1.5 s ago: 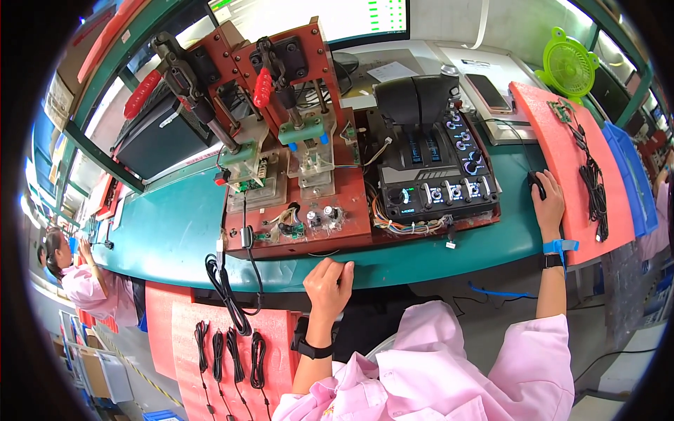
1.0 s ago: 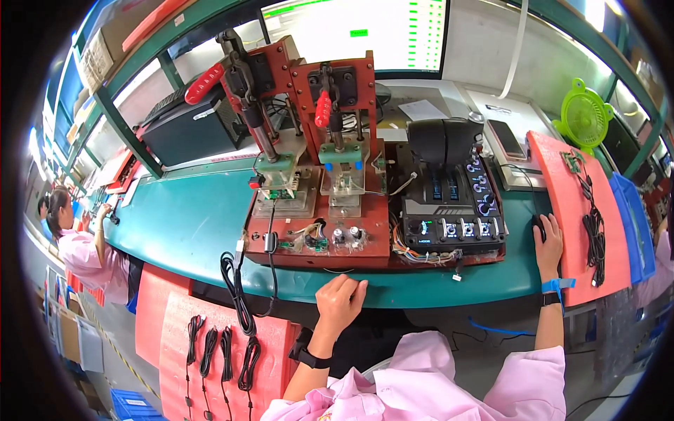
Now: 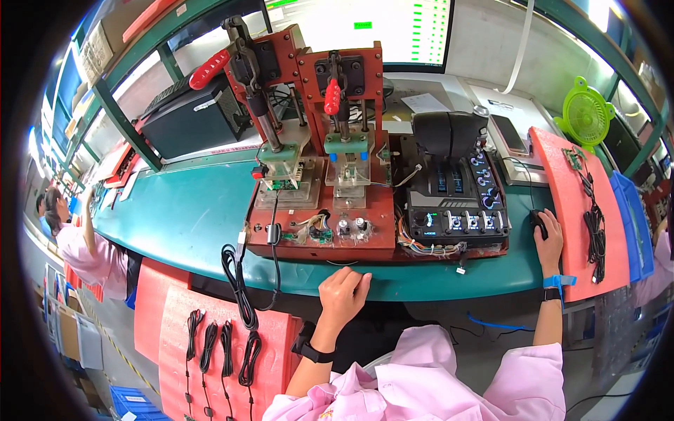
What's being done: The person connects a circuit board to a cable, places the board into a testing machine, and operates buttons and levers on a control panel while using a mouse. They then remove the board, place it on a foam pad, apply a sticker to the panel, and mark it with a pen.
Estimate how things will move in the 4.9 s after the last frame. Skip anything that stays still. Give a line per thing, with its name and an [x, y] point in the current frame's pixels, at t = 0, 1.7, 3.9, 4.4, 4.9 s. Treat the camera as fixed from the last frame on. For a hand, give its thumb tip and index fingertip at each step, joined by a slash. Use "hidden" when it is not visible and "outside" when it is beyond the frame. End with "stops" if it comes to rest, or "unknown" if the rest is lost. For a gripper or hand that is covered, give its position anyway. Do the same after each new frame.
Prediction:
right hand: [540, 228]/[543, 213] [541, 226]/[545, 212] [311, 301]/[313, 299] [304, 296]/[309, 295] [309, 297]/[302, 291]

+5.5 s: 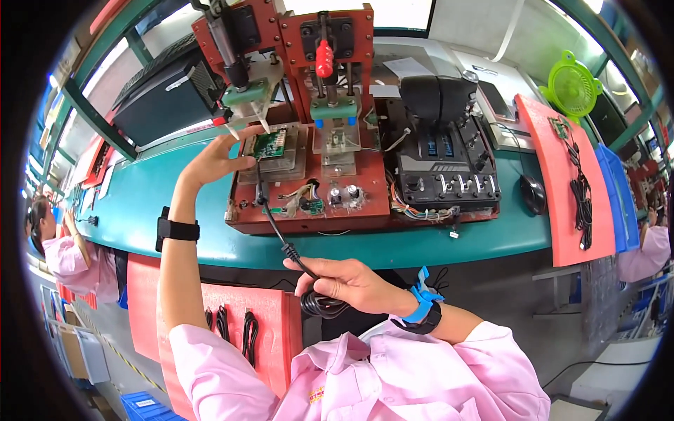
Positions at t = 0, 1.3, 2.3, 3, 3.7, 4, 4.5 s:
green circuit board with coiled black USB cable: [300, 272] [357, 313] [176, 349] [174, 322] stops
green circuit board with coiled black USB cable: [584, 206] [584, 206] [584, 206] [584, 206] [584, 206] [584, 206] [575, 185]
right hand: [314, 288]/[288, 258] [387, 340]/[374, 320] [182, 324]/[170, 323] [185, 307]/[173, 300] [307, 314]/[309, 304] [564, 210]/[568, 202] [580, 168]/[582, 168]

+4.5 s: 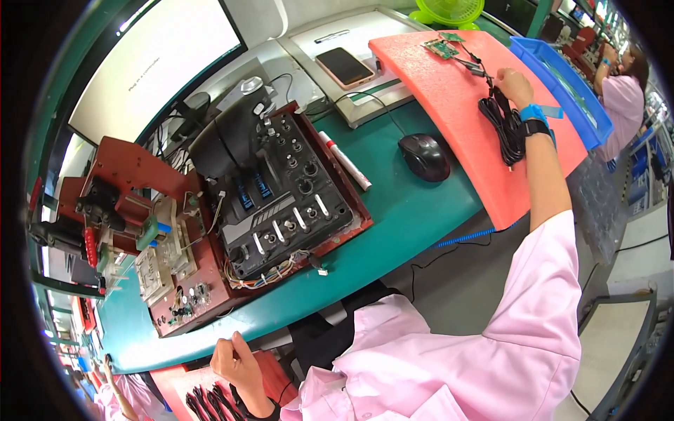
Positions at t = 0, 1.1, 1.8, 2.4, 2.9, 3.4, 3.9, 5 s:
green circuit board with coiled black USB cable: [501, 100] [240, 397] [228, 395] [189, 356] [191, 348] [209, 337] [213, 330] [220, 372]
toggle clamp lever with red handle: [91, 247] hidden hidden hidden hidden hidden [60, 246] hidden
left hand: [231, 331]/[232, 356] [171, 405]/[135, 378] [201, 401]/[183, 380] [148, 291]/[138, 274] [154, 277]/[151, 261] unknown
right hand: [496, 78]/[499, 77] [262, 395]/[258, 393] [263, 383]/[249, 382] [210, 373]/[201, 363] [211, 366]/[203, 358] [232, 354]/[219, 341] [232, 352]/[224, 347] [224, 358]/[223, 359]

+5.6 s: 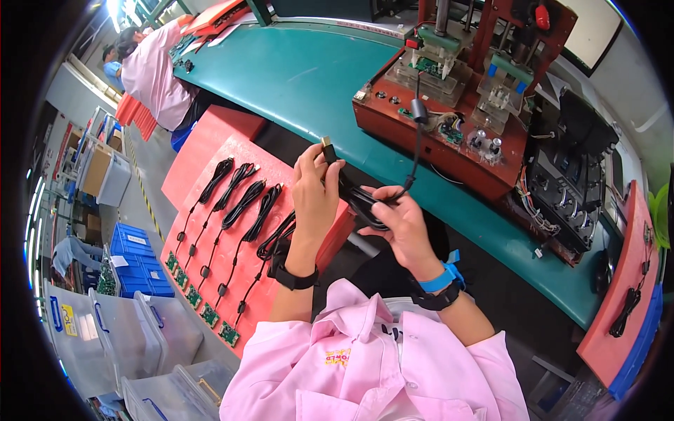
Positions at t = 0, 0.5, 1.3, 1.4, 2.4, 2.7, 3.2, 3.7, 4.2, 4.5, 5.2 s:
green circuit board with coiled black USB cable: [369, 202] [354, 189] [348, 171] [355, 174] stops
left hand: [336, 165]/[322, 145] [337, 139]/[329, 129] [344, 109]/[336, 99] [350, 97]/[343, 87] [369, 97]/[368, 89] [364, 90]/[362, 85] [368, 74]/[348, 81] [361, 95]/[366, 87] [365, 106]/[376, 90] [396, 106]/[407, 88] [389, 120]/[410, 110]
right hand: [375, 207]/[374, 195] [390, 184]/[394, 156] [422, 209]/[419, 186] [449, 224]/[446, 205] [376, 100]/[382, 99] [375, 95]/[379, 95] [371, 96]/[375, 94] [372, 102]/[378, 100] [377, 115]/[382, 108] [398, 165]/[407, 148] [395, 163]/[419, 126]

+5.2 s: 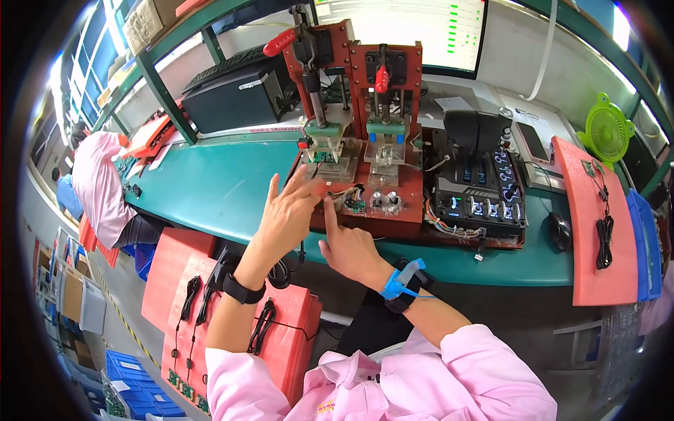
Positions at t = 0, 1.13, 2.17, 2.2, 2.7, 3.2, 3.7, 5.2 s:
left hand: [307, 211]/[321, 196] [343, 205]/[341, 196] [316, 208]/[327, 192] [316, 208]/[326, 192] [334, 212]/[335, 185] [373, 227]/[372, 186] [395, 236]/[391, 189] [397, 249]/[384, 258]
right hand: [326, 243]/[333, 205] [379, 271]/[382, 272] [353, 243]/[356, 210] [353, 242]/[357, 209] [363, 247]/[365, 212] [389, 273]/[397, 271] [391, 269]/[396, 271] [446, 203]/[457, 206]

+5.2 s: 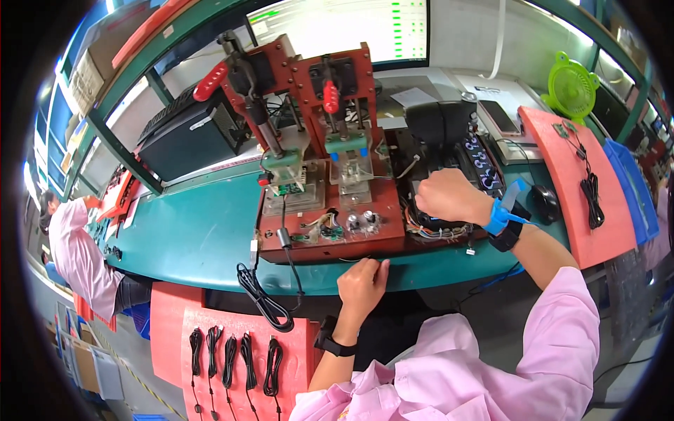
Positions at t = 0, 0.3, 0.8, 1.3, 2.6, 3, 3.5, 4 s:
right hand: [426, 203]/[438, 203] [428, 206]/[435, 200] [432, 204]/[444, 200] [462, 199]/[469, 194] [481, 174]/[489, 173] [482, 173]/[495, 176] [487, 173]/[493, 173] [488, 170]/[494, 166]

